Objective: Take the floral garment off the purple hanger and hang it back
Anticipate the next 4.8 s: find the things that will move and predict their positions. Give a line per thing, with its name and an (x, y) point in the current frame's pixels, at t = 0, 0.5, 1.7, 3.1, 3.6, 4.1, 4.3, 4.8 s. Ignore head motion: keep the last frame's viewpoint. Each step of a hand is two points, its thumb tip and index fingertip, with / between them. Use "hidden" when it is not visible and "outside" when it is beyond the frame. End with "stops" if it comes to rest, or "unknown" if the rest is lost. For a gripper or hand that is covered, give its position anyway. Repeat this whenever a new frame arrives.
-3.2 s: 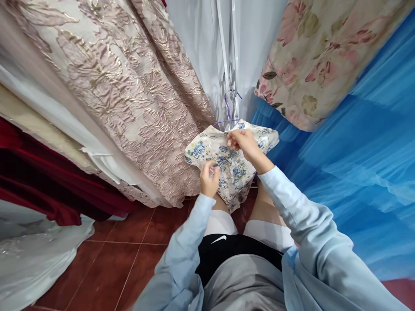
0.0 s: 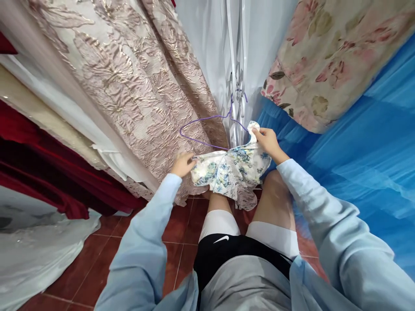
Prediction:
white and blue floral garment: (231, 170) (224, 163) (231, 164) (222, 213) (233, 183) (237, 172) stops
purple wire hanger: (219, 131) (220, 125) (227, 130) hidden hidden (241, 128) stops
left hand: (196, 162)/(196, 161) (187, 136)/(183, 119) (190, 145)/(191, 145) unknown
right hand: (252, 129)/(258, 140) (246, 135)/(252, 146) (258, 130)/(257, 132) (221, 278)/(209, 189) (233, 259)/(221, 223) (251, 185)/(250, 182) (241, 177)/(242, 179) (245, 179)/(243, 180)

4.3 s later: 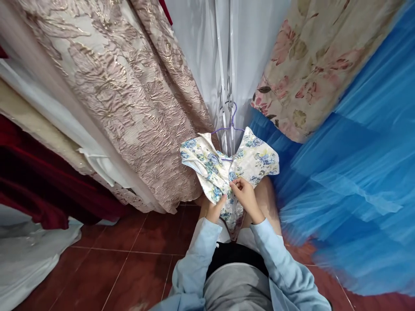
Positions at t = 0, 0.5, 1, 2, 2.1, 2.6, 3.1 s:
white and blue floral garment: (228, 175) (229, 176) (235, 170) (235, 168) (236, 169) (232, 167) (236, 173)
left hand: (223, 194)/(217, 183) (229, 197)/(221, 186) (234, 198)/(232, 193) (235, 202)/(237, 205) (235, 202)/(237, 205) (238, 204)/(239, 209) (225, 158)/(228, 151)
right hand: (231, 183)/(232, 185) (235, 185)/(233, 186) (237, 198)/(236, 200) (238, 196)/(241, 201) (238, 193)/(241, 197) (236, 139)/(236, 140) (236, 138)/(237, 140)

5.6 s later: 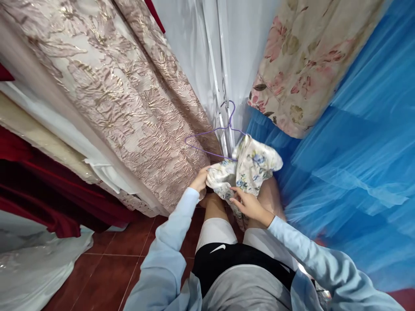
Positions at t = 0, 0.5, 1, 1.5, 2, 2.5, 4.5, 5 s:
white and blue floral garment: (242, 173) (246, 205) (246, 196) (230, 181) (230, 167) (236, 171) hidden (221, 178)
purple wire hanger: (224, 140) (224, 140) (224, 140) (224, 140) (224, 133) (234, 136) hidden (224, 139)
left hand: (216, 171)/(216, 167) (237, 183)/(245, 187) (226, 193)/(220, 197) (193, 180)/(194, 179) (186, 143)/(186, 143) (208, 139)/(207, 145) unknown
right hand: (231, 198)/(230, 189) (233, 200)/(236, 200) (270, 166)/(269, 171) (241, 144)/(240, 148) (249, 141)/(249, 145) (266, 143)/(267, 142) (245, 211)/(243, 209) (228, 203)/(234, 206)

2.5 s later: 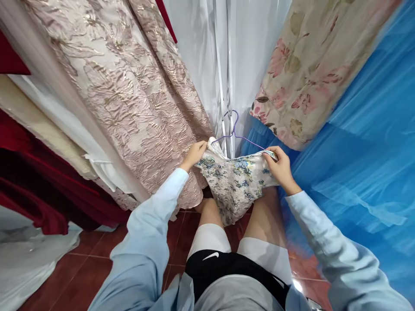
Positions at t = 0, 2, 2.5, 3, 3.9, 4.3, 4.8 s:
white and blue floral garment: (235, 179) hidden (219, 185) (220, 177) (227, 169) stops
purple wire hanger: (235, 144) hidden (223, 146) stops
right hand: (265, 153)/(267, 153) (242, 219)/(239, 218) (225, 211)/(230, 214) (228, 212)/(233, 221) (234, 215)/(239, 223) (233, 214)/(237, 224) (228, 218)/(230, 221)

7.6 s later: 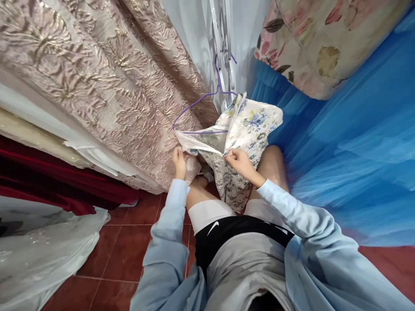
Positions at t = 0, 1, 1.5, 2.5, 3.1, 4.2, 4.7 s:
white and blue floral garment: (237, 145) (249, 185) (248, 157) (224, 136) (220, 144) hidden hidden
purple wire hanger: (215, 109) (215, 109) (215, 109) (211, 99) (218, 99) hidden hidden
left hand: (180, 148)/(185, 152) (231, 185)/(227, 180) (224, 169)/(217, 178) (174, 124)/(173, 113) (188, 95)/(189, 90) unknown
right hand: (226, 158)/(230, 162) (264, 158)/(261, 159) (264, 97)/(261, 104) (241, 109)/(248, 109) (247, 110)/(254, 111) (213, 252)/(202, 215) (224, 228)/(219, 229)

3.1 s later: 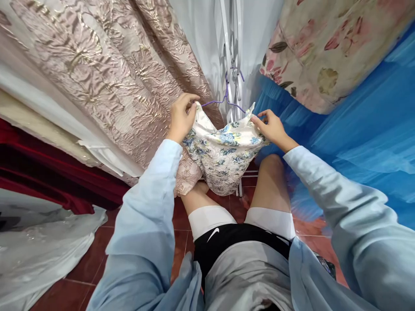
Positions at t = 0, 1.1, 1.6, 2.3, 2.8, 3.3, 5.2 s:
white and blue floral garment: (224, 150) hidden hidden (236, 153) (237, 148) (241, 147) (240, 150)
purple wire hanger: (225, 109) hidden hidden (237, 114) stops
right hand: (252, 119)/(258, 120) (216, 254)/(206, 217) (227, 232)/(221, 233) (238, 166)/(240, 170) (236, 171)/(241, 178) (243, 155)/(246, 163) (234, 178)/(235, 180)

